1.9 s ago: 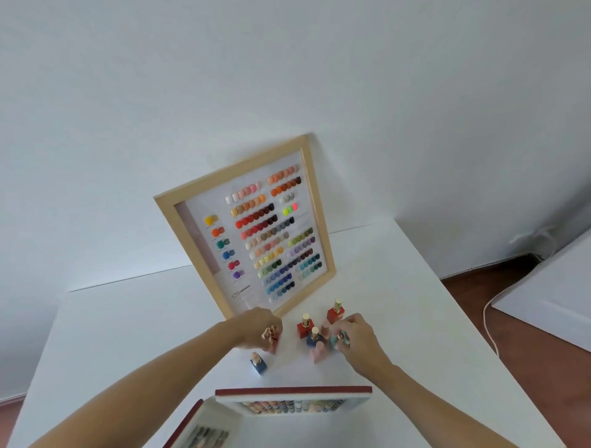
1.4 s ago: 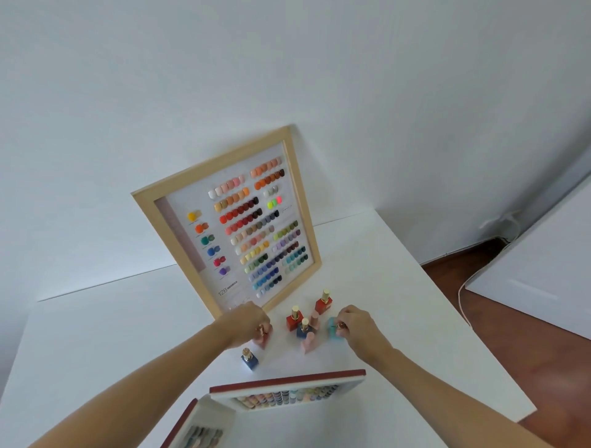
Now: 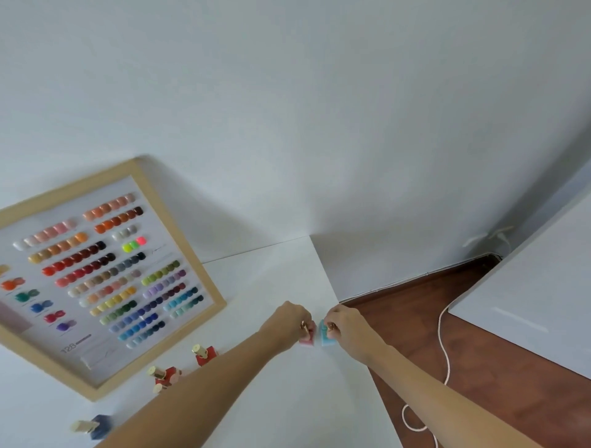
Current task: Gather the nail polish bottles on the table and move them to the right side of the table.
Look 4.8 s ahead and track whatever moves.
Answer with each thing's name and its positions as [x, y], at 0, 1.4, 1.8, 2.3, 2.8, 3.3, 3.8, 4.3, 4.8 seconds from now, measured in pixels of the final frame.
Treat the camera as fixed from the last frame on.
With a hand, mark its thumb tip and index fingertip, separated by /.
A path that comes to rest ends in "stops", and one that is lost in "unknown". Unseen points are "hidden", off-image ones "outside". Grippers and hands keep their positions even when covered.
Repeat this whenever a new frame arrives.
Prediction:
pair of rose nail polish bottles: [307, 333] [311, 322] stops
red nail polish bottle: [166, 376] [166, 376] [166, 376] [138, 388] [120, 407] [126, 405] [165, 358] [280, 348] [310, 348]
blue nail polish bottle: [96, 427] [96, 427] [96, 427] [96, 427] [96, 427] [106, 422] [145, 376] [268, 361] [305, 360]
blue nail polish bottle: [170, 391] [170, 391] [170, 391] [167, 390] [174, 390] [187, 387] [246, 379] [324, 360] [325, 346]
pale pink nail polish bottle: [185, 381] [185, 381] hidden hidden hidden hidden [253, 391] [334, 373] [336, 358]
left hand: [300, 332]/[307, 332] [136, 367]/[152, 344] [146, 378]/[165, 364] [122, 385]/[133, 376] [71, 416]/[111, 407] [93, 416]/[112, 406] [135, 368]/[149, 360] [262, 352]/[269, 347] [299, 352]/[301, 347]
right hand: [336, 328]/[327, 325] [202, 379]/[199, 366] [163, 393]/[156, 391] [162, 388]/[145, 377] [166, 388]/[159, 388] [187, 385]/[178, 384] [253, 380]/[242, 374] [335, 360]/[327, 357] [336, 345]/[329, 337]

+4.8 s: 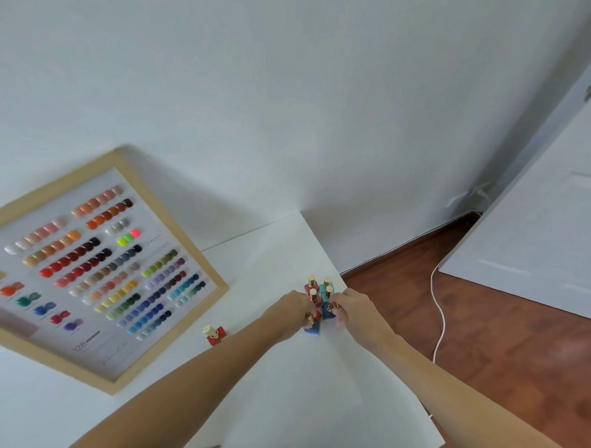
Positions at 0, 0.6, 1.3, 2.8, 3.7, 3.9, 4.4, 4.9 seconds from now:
red nail polish bottle: [215, 334] [215, 334] [215, 334] [248, 342] [344, 336] stops
pale pink nail polish bottle: [192, 389] [192, 389] [192, 389] [215, 369] [324, 341] [328, 338] [330, 339] [323, 343]
left hand: [305, 318]/[307, 314] [314, 319]/[317, 316] [229, 329]/[237, 310] [207, 358]/[216, 354] [318, 329]/[320, 332] [319, 329]/[321, 335] [322, 330]/[328, 332] [292, 345]/[290, 320]
right hand: [339, 306]/[332, 300] [339, 308]/[331, 301] [291, 316]/[283, 304] [248, 339]/[244, 333] [349, 337]/[344, 330] [348, 334]/[344, 328] [344, 334]/[339, 322] [326, 343]/[323, 328]

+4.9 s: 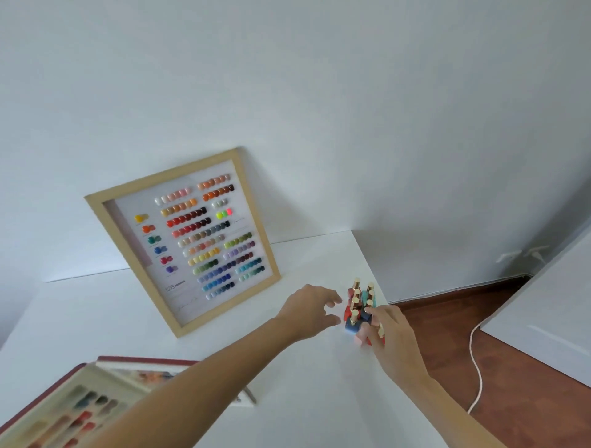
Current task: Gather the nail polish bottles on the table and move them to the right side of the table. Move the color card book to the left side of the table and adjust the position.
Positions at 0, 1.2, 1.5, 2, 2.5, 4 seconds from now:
red-covered color card book: [115, 397] [130, 398] [123, 392] [21, 405] outside outside
left hand: [341, 316]/[340, 299] outside outside outside outside [1, 341]/outside
right hand: [367, 327]/[366, 314] [197, 380]/[172, 360] [169, 356]/[144, 335] [38, 352]/[8, 337] outside [139, 283]/[125, 260]

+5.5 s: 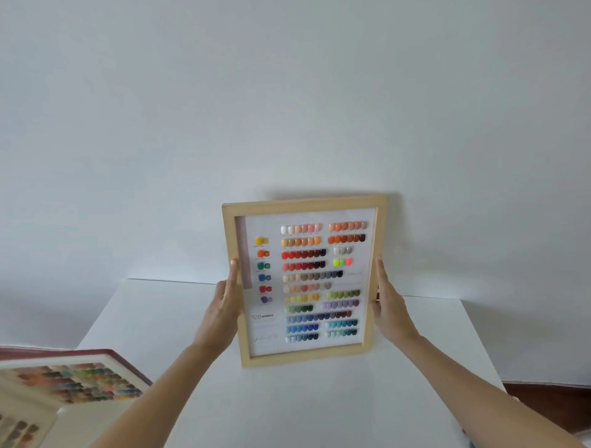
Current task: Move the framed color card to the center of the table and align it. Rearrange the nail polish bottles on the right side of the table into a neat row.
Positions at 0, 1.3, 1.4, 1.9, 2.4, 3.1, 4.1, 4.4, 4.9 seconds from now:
wooden framed color card: [307, 280] [305, 254] stops
pair of rose nail polish bottles: [481, 402] [481, 402] [481, 402] [481, 402] [481, 402] [489, 407] [471, 361] [461, 320] [456, 301]
pair of teal nail polish bottles: hidden hidden hidden [503, 413] [503, 413] [509, 411] [496, 372] [482, 320] [468, 300]
left hand: [240, 307]/[232, 261] [253, 281]/[242, 236] [258, 280]/[248, 236] [340, 330]/[344, 288] [460, 400]/[463, 363] [494, 408]/[504, 403] [467, 352]/[473, 349] [454, 316]/[460, 315] [444, 298]/[454, 299]
right hand: [370, 298]/[380, 257] [373, 292]/[393, 250] [380, 298]/[400, 256] [470, 349]/[481, 309] [553, 410]/[538, 392] [516, 418]/[508, 387] [502, 364]/[495, 355] [488, 317]/[484, 312] [468, 297]/[465, 296]

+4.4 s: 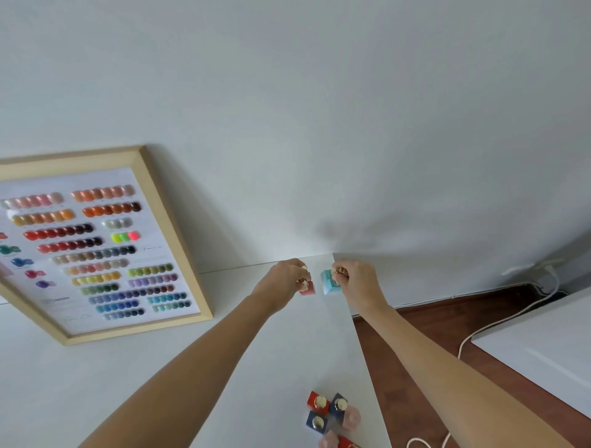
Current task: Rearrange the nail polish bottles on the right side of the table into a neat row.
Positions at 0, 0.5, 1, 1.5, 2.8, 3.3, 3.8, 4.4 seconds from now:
pair of rose nail polish bottles: [307, 286] [311, 265] [309, 260] [309, 259] [310, 253] stops
pair of teal nail polish bottles: [330, 281] [323, 261] [323, 259] [323, 258] stops
blue nail polish bottle: [317, 422] hidden hidden hidden [320, 424] [309, 422] [290, 410] [292, 389]
pale pink nail polish bottle: [329, 440] [329, 440] [329, 440] [329, 440] [329, 440] [329, 440] [329, 440] outside
pale pink nail polish bottle: [351, 418] hidden hidden hidden [353, 419] [350, 422] [335, 434] hidden
left hand: [300, 283]/[310, 279] [301, 261]/[314, 258] [311, 269]/[297, 251] [307, 269]/[308, 269] [321, 425]/[327, 410] [304, 419]/[311, 410] [282, 406]/[281, 402] [288, 384]/[286, 380]
right hand: [338, 275]/[335, 270] [327, 254]/[324, 253] [328, 268]/[329, 251] [330, 265]/[324, 265] [364, 430]/[351, 427] [352, 428]/[347, 427] outside/[317, 425] outside

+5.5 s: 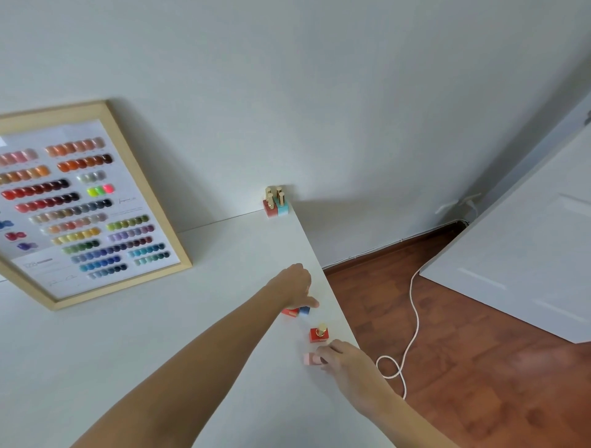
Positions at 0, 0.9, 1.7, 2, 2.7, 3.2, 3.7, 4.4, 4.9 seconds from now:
blue nail polish bottle: hidden [249, 249] [239, 233] [240, 233] [239, 233] [242, 226] [248, 222] [251, 213] [250, 213]
blue nail polish bottle: [304, 309] [254, 256] hidden hidden [236, 224] [240, 221] [246, 215] [247, 207] [246, 207]
pale pink nail polish bottle: [312, 358] [298, 266] [262, 220] [261, 219] [259, 228] [261, 221] [261, 218] [263, 210] [261, 210]
pale pink nail polish bottle: hidden [317, 276] [273, 226] [272, 226] [259, 216] [262, 210] [260, 206] [260, 200] [259, 200]
left hand: [318, 300]/[303, 292] [252, 245]/[245, 243] [230, 227]/[232, 230] [234, 225]/[234, 226] [239, 241]/[222, 217] [239, 236]/[241, 230] [255, 229]/[247, 227] [261, 216]/[250, 220] [259, 220]/[249, 221]
right hand: [324, 364]/[317, 357] [321, 262]/[309, 257] [275, 213]/[273, 218] [273, 211]/[269, 217] [264, 222]/[261, 217] [264, 224]/[266, 217] [268, 221]/[267, 222] [270, 212]/[278, 202] [277, 215]/[281, 203]

